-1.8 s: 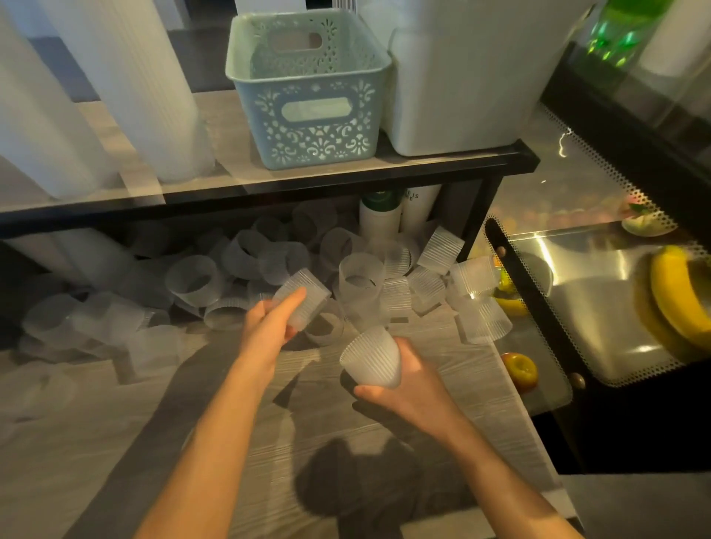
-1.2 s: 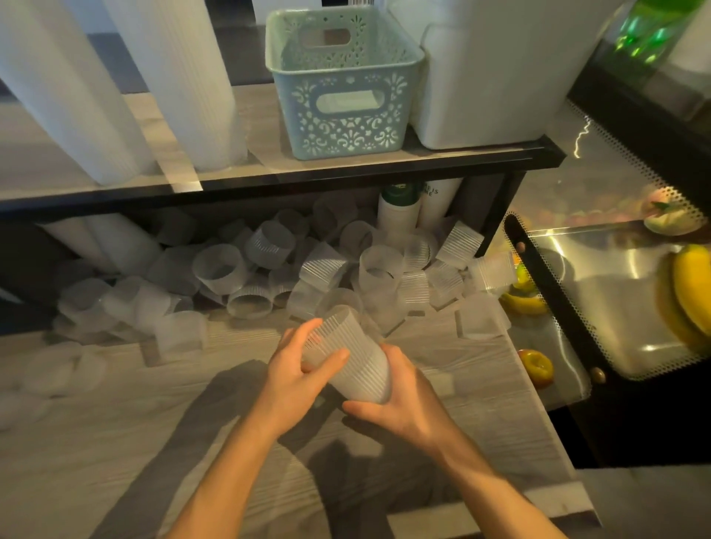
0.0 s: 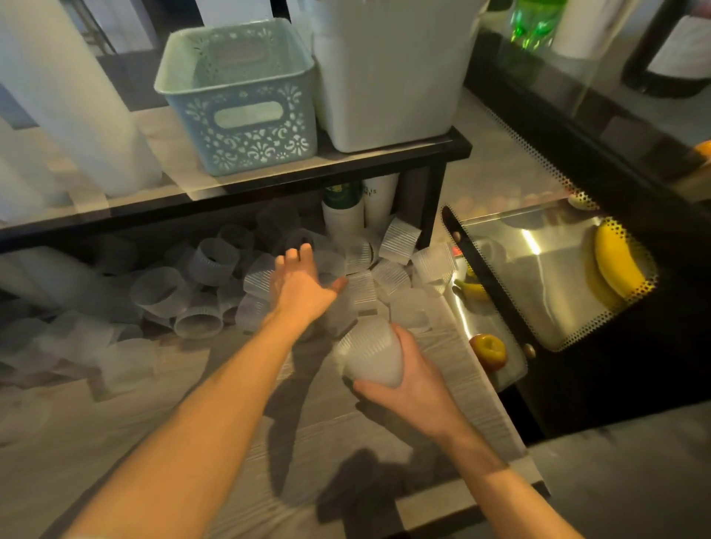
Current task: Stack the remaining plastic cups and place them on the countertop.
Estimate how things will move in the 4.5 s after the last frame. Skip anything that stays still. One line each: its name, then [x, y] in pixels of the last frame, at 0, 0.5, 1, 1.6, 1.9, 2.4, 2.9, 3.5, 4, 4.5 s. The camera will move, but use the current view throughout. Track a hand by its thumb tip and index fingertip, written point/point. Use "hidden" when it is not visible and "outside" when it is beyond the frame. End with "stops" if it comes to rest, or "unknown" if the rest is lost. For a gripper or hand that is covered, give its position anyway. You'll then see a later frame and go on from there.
stack of ribbed plastic cups: [370, 353] [382, 363] [388, 371] [432, 369] [453, 372] [437, 376] [368, 383] [310, 395] [264, 402] [312, 382]
translucent plastic cup: [327, 269] [332, 304] [374, 347] hidden hidden hidden hidden hidden hidden hidden
translucent plastic cup: [414, 308] [414, 308] [414, 308] [414, 308] [432, 303] [394, 314] [323, 366] [261, 377] hidden hidden
left hand: [343, 274]/[302, 244] [345, 308]/[322, 271] [390, 367]/[376, 323] [413, 301]/[395, 300] [437, 303]/[400, 305] [396, 311]/[372, 292] [330, 344]/[337, 310] [297, 366]/[308, 325] [247, 354]/[261, 337] [267, 254]/[241, 269]
right hand: [352, 388]/[382, 324] [363, 396]/[391, 340] [358, 405]/[384, 344] [407, 397]/[440, 340] [425, 404]/[467, 354] [415, 397]/[445, 352] [345, 423]/[362, 342] [283, 436]/[302, 361] [241, 450]/[269, 371] [290, 420]/[319, 350]

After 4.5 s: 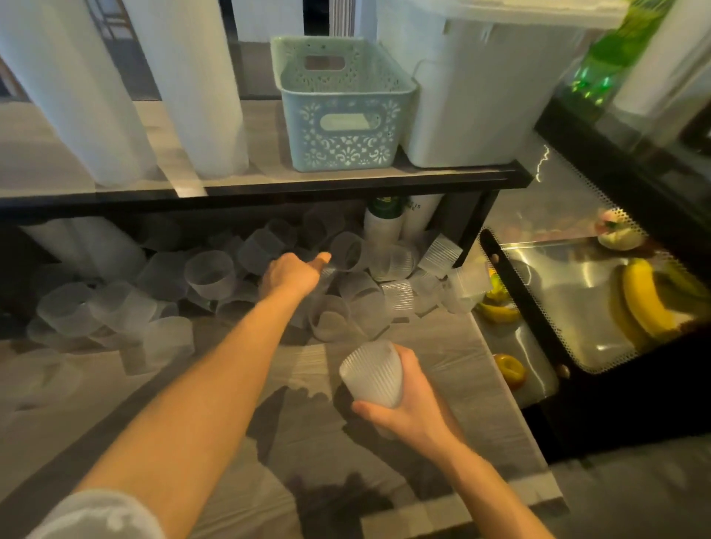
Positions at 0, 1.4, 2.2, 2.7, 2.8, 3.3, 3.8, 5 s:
stack of ribbed plastic cups: [372, 376] [299, 392] [363, 392] [358, 377] [352, 379] [325, 397] [289, 413] [367, 400]
translucent plastic cup: [315, 275] [294, 372] hidden hidden hidden hidden hidden hidden
translucent plastic cup: [302, 311] [302, 311] [297, 306] [289, 331] [277, 339] [265, 352] [258, 388] hidden
translucent plastic cup: [330, 318] [330, 318] [330, 318] [330, 318] [330, 318] [330, 318] [330, 318] [305, 335]
left hand: [324, 251]/[291, 262] [315, 417]/[295, 344] [298, 287]/[280, 311] [298, 313]/[281, 325] [289, 327]/[268, 336] [272, 355]/[259, 326] [268, 406]/[266, 354] [306, 319]/[300, 317]
right hand: [350, 409]/[379, 347] [284, 435]/[296, 364] [345, 426]/[370, 359] [343, 408]/[368, 359] [337, 412]/[363, 361] [311, 436]/[334, 372] [264, 456]/[288, 381] [351, 435]/[379, 371]

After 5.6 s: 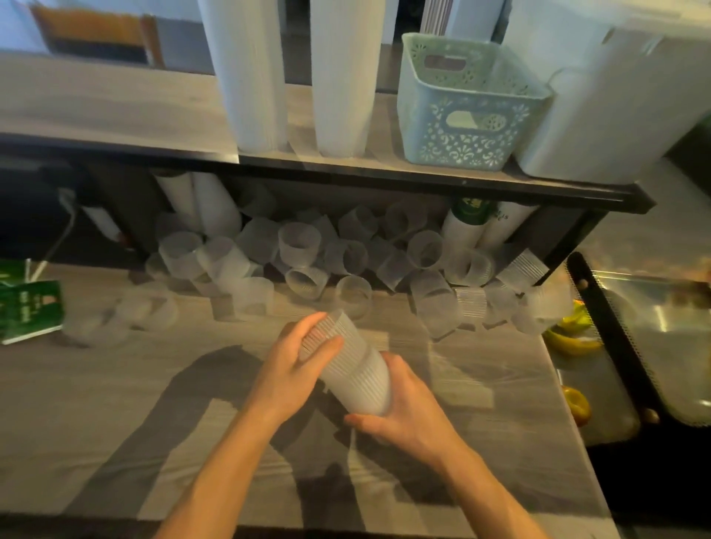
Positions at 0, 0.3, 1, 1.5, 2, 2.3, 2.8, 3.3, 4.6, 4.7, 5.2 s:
stack of ribbed plastic cups: [361, 381] [366, 373] [413, 364] [401, 369] [359, 389] [354, 394] [352, 400] [340, 383] [357, 378] [358, 376] [391, 364]
translucent plastic cup: [333, 339] [356, 349] hidden hidden hidden hidden hidden hidden hidden hidden hidden
translucent plastic cup: [353, 296] [353, 296] [353, 295] [348, 325] [320, 350] [327, 359] hidden hidden hidden hidden hidden
translucent plastic cup: [252, 297] [252, 297] [252, 297] [252, 297] [252, 297] [252, 297] [252, 297] [251, 297] [345, 347] [348, 351] hidden
left hand: [341, 341]/[334, 315] [370, 353]/[355, 324] [364, 310]/[330, 295] [350, 329]/[340, 308] [329, 361]/[324, 329] [332, 352]/[342, 331] [355, 361]/[364, 330] [260, 283]/[218, 299] [346, 350]/[340, 325] [343, 348]/[340, 330] [360, 313]/[316, 293]
right hand: [346, 419]/[369, 356] [344, 412]/[367, 352] [395, 395]/[425, 352] [382, 400]/[415, 358] [344, 426]/[368, 362] [337, 429]/[360, 362] [330, 435]/[355, 368] [325, 420]/[354, 364] [331, 409]/[362, 357] [335, 412]/[365, 359] [375, 396]/[405, 353]

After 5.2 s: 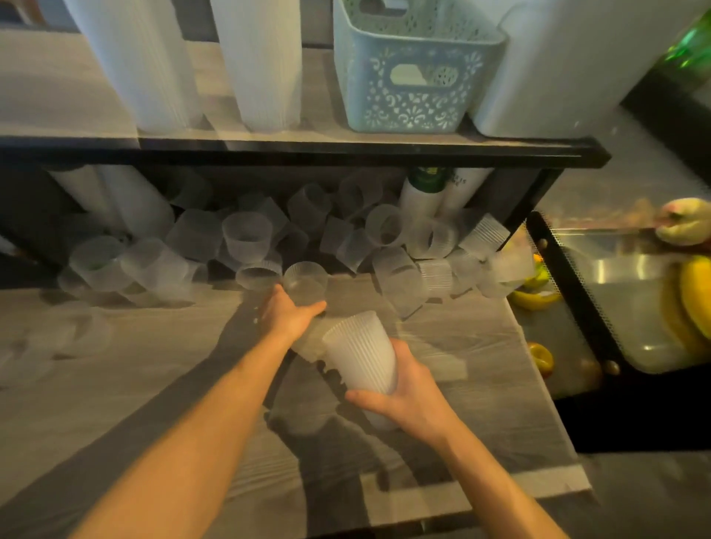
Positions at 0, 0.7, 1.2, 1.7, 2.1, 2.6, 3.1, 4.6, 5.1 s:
stack of ribbed plastic cups: [362, 358] [365, 352] [328, 361] [320, 375] [344, 370] [441, 358] [466, 362] [425, 375] [459, 353]
translucent plastic cup: [306, 283] [303, 296] [284, 321] [296, 349] hidden hidden hidden hidden hidden
translucent plastic cup: [404, 291] [404, 291] [404, 291] [404, 291] [404, 291] [404, 291] [410, 289] [398, 331] [450, 324]
left hand: [325, 302]/[275, 285] [312, 290]/[299, 290] [296, 329]/[294, 302] [308, 359]/[303, 317] [310, 305]/[307, 314] [417, 299]/[378, 274] [430, 313]/[392, 276] [420, 345]/[407, 306] [446, 305]/[449, 300]
right hand: [348, 395]/[375, 343] [352, 393]/[380, 346] [320, 408]/[340, 342] [308, 423]/[329, 353] [331, 417]/[358, 358] [420, 394]/[455, 348] [446, 396]/[476, 351] [412, 418]/[437, 354] [443, 391]/[467, 337]

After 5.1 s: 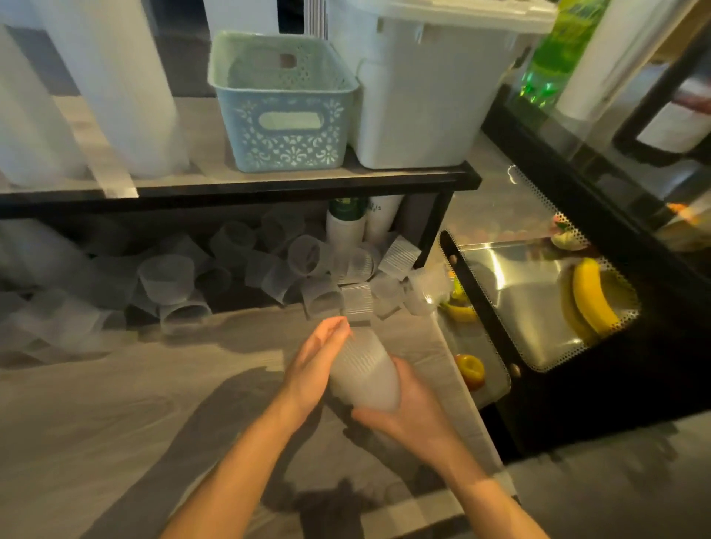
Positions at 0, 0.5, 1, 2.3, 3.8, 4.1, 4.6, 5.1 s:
stack of ribbed plastic cups: [366, 372] [437, 366] [442, 365] [394, 366] [447, 379] [442, 373] [399, 373] [408, 374]
translucent plastic cup: [399, 257] [399, 257] [402, 259] [382, 338] hidden hidden hidden hidden
translucent plastic cup: [429, 282] [429, 282] [429, 282] [429, 282] [431, 271] [401, 292] [379, 338] hidden
left hand: [345, 326]/[353, 322] [421, 263]/[387, 237] [407, 276]/[405, 239] [383, 333]/[385, 311] [448, 268]/[420, 267] [413, 295]/[400, 280] [390, 353]/[384, 312] [365, 314]/[343, 311]
right hand: [351, 413]/[376, 356] [420, 395]/[445, 354] [423, 388]/[451, 354] [373, 407]/[394, 344] [430, 404]/[456, 369] [423, 403]/[452, 362] [378, 406]/[410, 358] [392, 409]/[421, 363]

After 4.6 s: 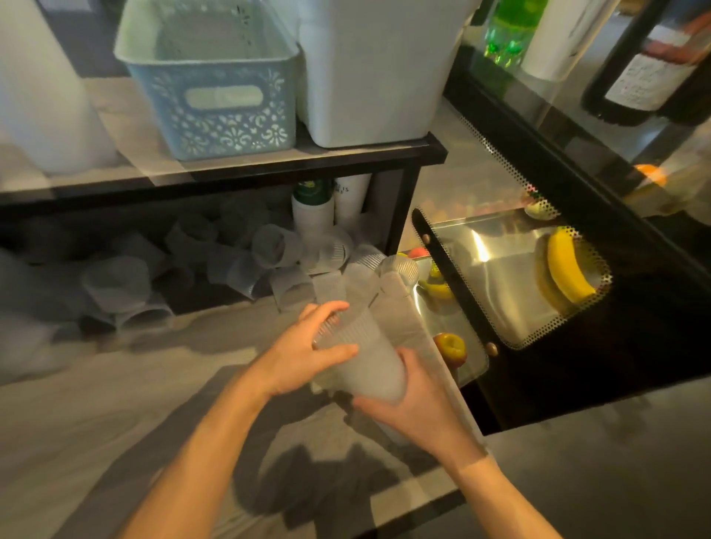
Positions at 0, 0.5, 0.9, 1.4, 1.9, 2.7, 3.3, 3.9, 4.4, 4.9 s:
stack of ribbed plastic cups: [372, 365] [381, 365] [399, 359] [400, 361] [373, 370] [390, 374] [421, 366] [406, 366] [384, 371] [392, 363]
translucent plastic cup: [328, 288] [328, 288] [328, 288] [333, 297] [316, 321] hidden hidden hidden hidden hidden
translucent plastic cup: [360, 283] [360, 283] [360, 283] [360, 283] [360, 283] [360, 283] [370, 298] [358, 307] [356, 333] hidden
left hand: [357, 348]/[351, 303] [334, 305]/[313, 302] [349, 313]/[335, 270] [347, 309]/[325, 272] [322, 314]/[304, 305] [361, 307]/[338, 296] [388, 314]/[362, 282] [367, 299]/[361, 284] [363, 336]/[348, 304] [388, 325]/[370, 294]
right hand: [351, 402]/[383, 347] [365, 404]/[394, 351] [385, 399]/[411, 349] [385, 396]/[412, 351] [362, 414]/[386, 362] [373, 414]/[404, 365] [407, 402]/[436, 357] [392, 403]/[420, 364] [369, 413]/[394, 360] [375, 399]/[404, 349]

